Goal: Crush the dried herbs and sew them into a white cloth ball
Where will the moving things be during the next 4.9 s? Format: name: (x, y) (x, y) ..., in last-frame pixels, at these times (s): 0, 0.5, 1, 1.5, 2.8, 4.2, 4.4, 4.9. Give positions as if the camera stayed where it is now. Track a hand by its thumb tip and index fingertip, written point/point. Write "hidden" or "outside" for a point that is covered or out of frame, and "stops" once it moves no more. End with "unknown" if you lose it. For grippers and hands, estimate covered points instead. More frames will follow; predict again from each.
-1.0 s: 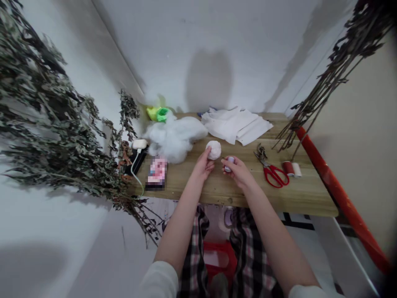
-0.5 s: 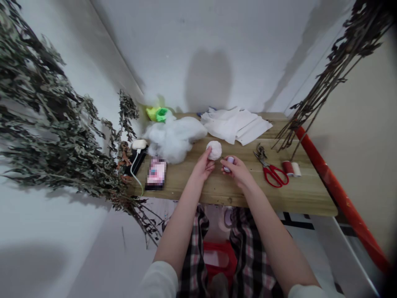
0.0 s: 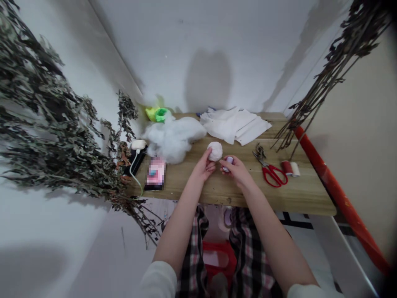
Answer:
white cloth ball: (215, 151) (215, 151) (213, 152) (221, 160) (225, 154) (231, 152) stops
lilac thread spool: (228, 163) (229, 162) (231, 160) (232, 161) (241, 151) (245, 152) (245, 152) (241, 151)
left hand: (212, 147)/(215, 154) (211, 147)/(215, 153) (209, 145)/(217, 154) (220, 154)/(219, 161) (229, 162)/(218, 156) (226, 161)/(223, 163) (227, 162)/(223, 164) (221, 152)/(222, 147)
right hand: (219, 161)/(225, 160) (220, 160)/(225, 159) (224, 159)/(228, 159) (225, 154)/(229, 158) (234, 151)/(238, 147) (239, 152)/(243, 146) (239, 152)/(243, 146) (236, 153)/(236, 146)

